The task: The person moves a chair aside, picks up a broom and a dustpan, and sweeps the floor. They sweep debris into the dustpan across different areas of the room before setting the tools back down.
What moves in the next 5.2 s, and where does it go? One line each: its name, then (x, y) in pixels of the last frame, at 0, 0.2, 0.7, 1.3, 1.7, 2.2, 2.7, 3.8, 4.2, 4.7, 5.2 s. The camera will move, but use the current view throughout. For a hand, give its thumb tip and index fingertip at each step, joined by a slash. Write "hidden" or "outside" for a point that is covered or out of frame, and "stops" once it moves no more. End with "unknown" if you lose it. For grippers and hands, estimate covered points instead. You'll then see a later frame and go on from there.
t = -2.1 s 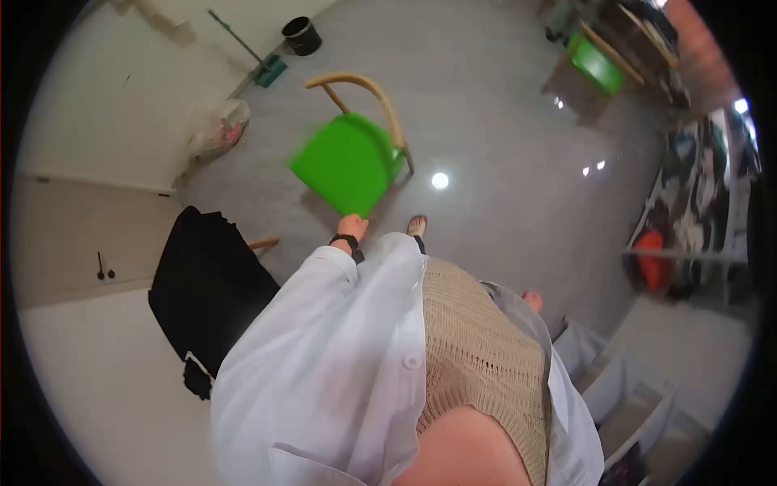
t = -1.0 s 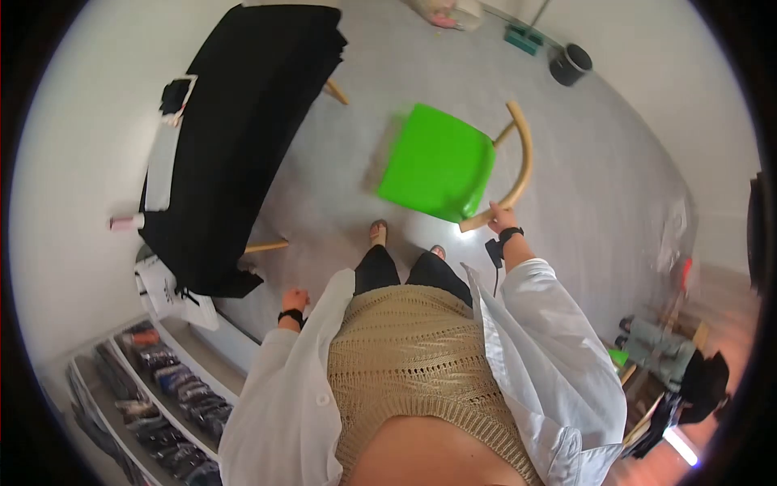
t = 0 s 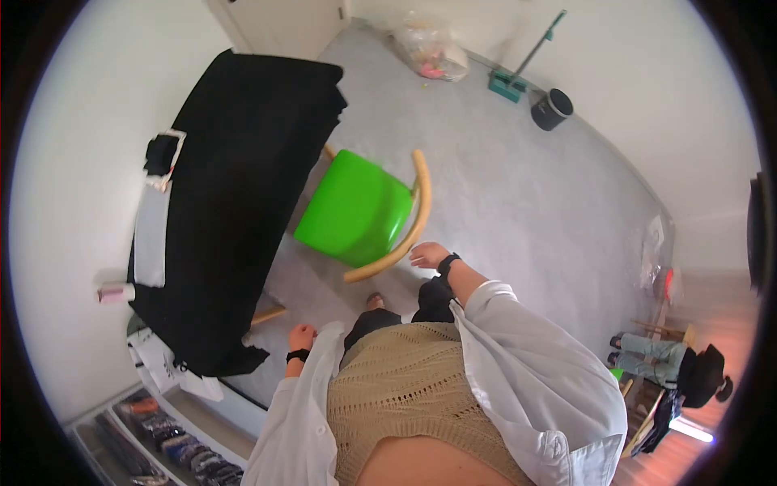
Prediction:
teal broom with gray handle: (528, 58) (528, 58) (528, 58) (528, 58) (528, 58) (528, 58) (549, 56) (551, 81) (556, 65) (497, 44) (461, 28)
teal long-handled dustpan: (506, 85) (506, 85) (506, 85) (506, 85) (506, 85) (506, 85) (543, 25) (555, 61) (553, 134) (544, 123) (470, 65)
left hand: (311, 326)/(309, 333) (372, 264)/(368, 274) (507, 156)/(501, 163) (476, 66)/(476, 73) (503, 29)/(503, 35) (530, 30)/(527, 32) (556, 57)/(547, 52) (572, 76)/(558, 73) (576, 157)/(561, 160) (569, 143)/(559, 152) (499, 88)/(490, 98)
right hand: (414, 255)/(410, 251) (492, 232)/(490, 233) (580, 258)/(576, 261) (591, 124)/(588, 125) (583, 82)/(580, 83) (574, 19)/(565, 24) (567, 29)/(563, 31) (587, 48)/(579, 52) (583, 42)/(574, 46) (538, 40)/(523, 40) (496, 19)/(486, 20)

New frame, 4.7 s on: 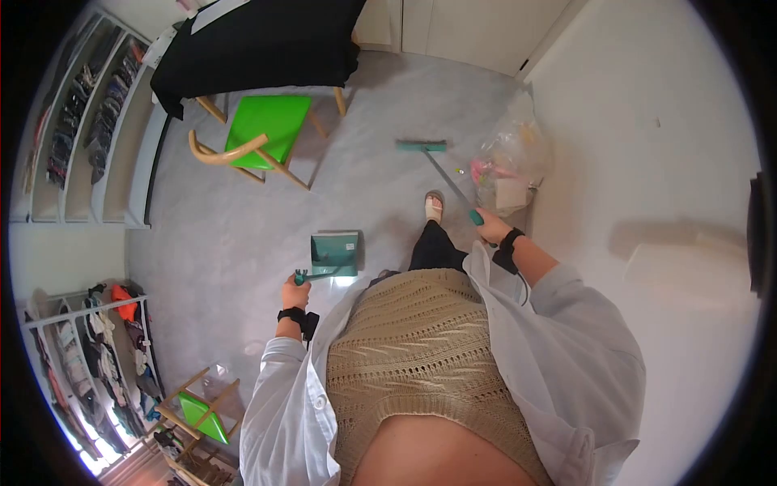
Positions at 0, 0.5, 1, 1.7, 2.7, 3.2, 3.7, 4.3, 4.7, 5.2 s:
teal broom with gray handle: (448, 180) (469, 165) (471, 156) (384, 79) (419, 104) (448, 101) (443, 136) (415, 114) (409, 100) (451, 151)
teal long-handled dustpan: (335, 254) (389, 152) (387, 92) (387, 81) (376, 90) (378, 92) (380, 92) (381, 78) stops
left hand: (307, 284)/(299, 274) (333, 177)/(323, 174) (339, 114)/(330, 114) (347, 101)/(340, 102) (345, 103)/(337, 100) (341, 109)/(332, 110) (333, 116)/(325, 114) (344, 99)/(337, 98) stops
right hand: (475, 232)/(472, 213) (510, 177)/(507, 168) (513, 147)/(516, 147) (433, 55)/(431, 56) (456, 58)/(454, 56) (451, 55)/(453, 53) (467, 108)/(471, 106) (416, 74)/(420, 75) (413, 70)/(415, 72) (471, 113)/(475, 112)

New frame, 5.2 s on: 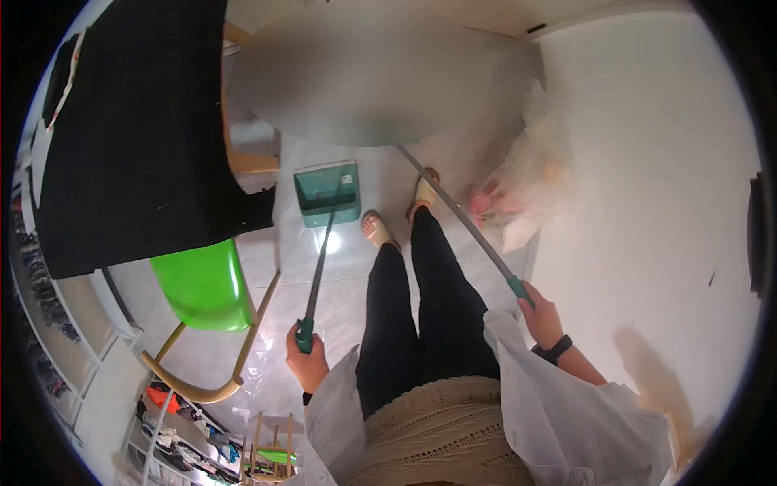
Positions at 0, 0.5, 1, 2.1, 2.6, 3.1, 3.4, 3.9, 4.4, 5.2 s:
teal broom with gray handle: (454, 208) (530, 125) (511, 200) (494, 258) (480, 351) (485, 326) (453, 262) (449, 339) (448, 334) (446, 344)
teal long-handled dustpan: (328, 193) (341, 189) (350, 188) (381, 234) (409, 276) (399, 317) (373, 325) (349, 336) (341, 339) (351, 350)
left hand: (315, 336)/(298, 325) (309, 336)/(292, 326) (309, 329)/(293, 320) (315, 334)/(305, 330) (325, 356)/(317, 356) (323, 412)/(315, 411) (318, 424)/(312, 421) (310, 427)/(300, 422) stops
right hand: (522, 299)/(525, 280) (535, 163)/(539, 160) (520, 260)/(525, 249) (492, 292)/(499, 278) (488, 407)/(493, 395) (494, 372)/(500, 360) (469, 304)/(473, 288) (478, 396)/(484, 383) (464, 399)/(472, 399) (457, 399)/(460, 391)

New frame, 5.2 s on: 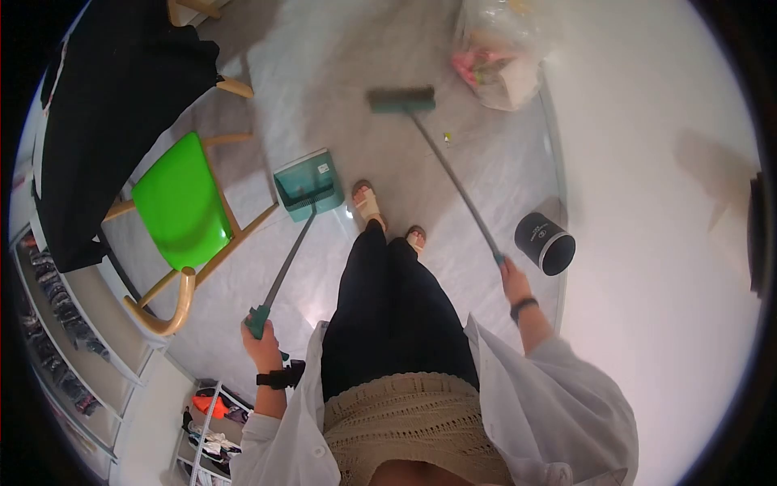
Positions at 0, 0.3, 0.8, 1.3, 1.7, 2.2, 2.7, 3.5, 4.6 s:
teal broom with gray handle: (455, 181) (464, 242) (324, 84) (337, 134) (436, 223) (433, 242) (395, 232) (522, 251) (542, 285)
teal long-handled dustpan: (308, 185) (316, 186) (300, 180) (284, 193) (315, 243) (344, 296) (343, 297) (364, 307) (382, 308)
left hand: (267, 321)/(255, 314) (267, 320)/(256, 314) (266, 320)/(253, 314) (268, 324)/(256, 318) (299, 359)/(285, 355) (334, 398)/(324, 395) (338, 399)/(328, 396) stops
right hand: (502, 264)/(504, 255) (515, 337)/(519, 327) (382, 131)/(387, 122) (400, 190)/(403, 173) (501, 284)/(502, 265) (512, 297)/(511, 281) (467, 262)/(464, 245) (533, 319)/(538, 307) (531, 344)/(537, 335)

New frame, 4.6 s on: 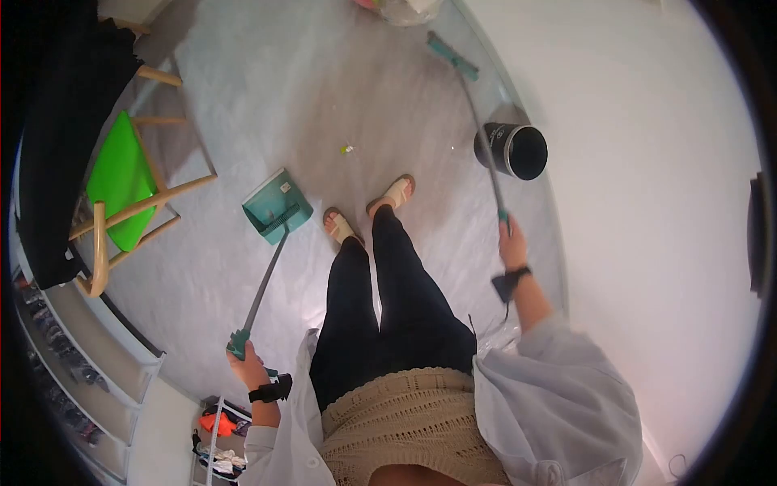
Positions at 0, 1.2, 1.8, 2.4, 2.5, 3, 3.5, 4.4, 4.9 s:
teal broom with gray handle: (482, 136) (499, 111) (503, 140) (461, 184) (450, 197) (400, 117) (417, 224) (294, 160) (413, 208)
teal long-handled dustpan: (277, 207) (289, 200) (286, 199) (291, 203) (291, 202) (291, 210) (272, 215) (261, 221) (275, 228)
right hand: (502, 223)/(508, 213) (494, 146)/(490, 148) (533, 209)/(531, 200) (482, 266)/(490, 247) (485, 286)/(490, 269) (438, 184)/(443, 163) (477, 301)/(480, 284) (349, 203)/(348, 185) (490, 249)/(485, 233)

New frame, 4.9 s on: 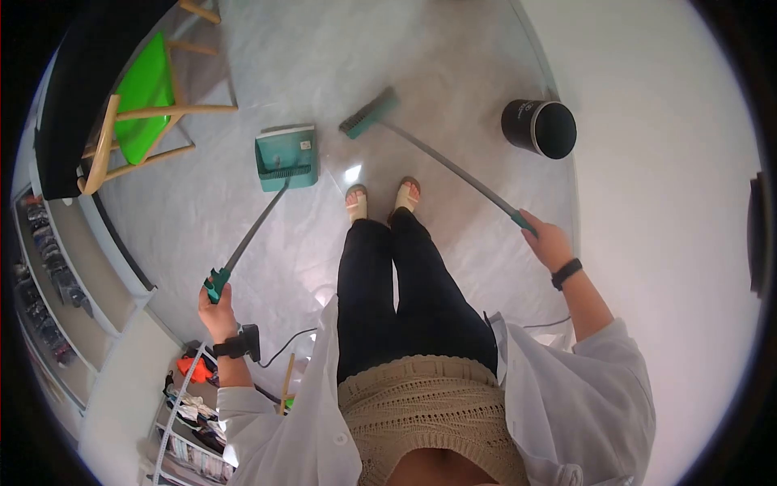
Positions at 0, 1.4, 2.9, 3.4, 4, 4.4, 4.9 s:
teal broom with gray handle: (449, 165) (412, 243) (390, 165) (346, 229) (359, 110) (341, 174) (367, 141)
teal long-handled dustpan: (287, 158) (300, 190) (287, 186) (283, 190) (279, 172) (269, 173) (271, 173)
left hand: (222, 284)/(214, 280) (225, 282)/(222, 264) (227, 287)/(220, 272) (229, 290)/(221, 277) (227, 286)/(217, 276) (229, 291)/(220, 280) (244, 277)/(235, 266)
right hand: (527, 231)/(525, 211) (448, 356)/(461, 326) (425, 257)/(433, 229) (404, 304)/(406, 276) (412, 187)/(413, 158) (421, 228)/(416, 196) (414, 200)/(412, 170)

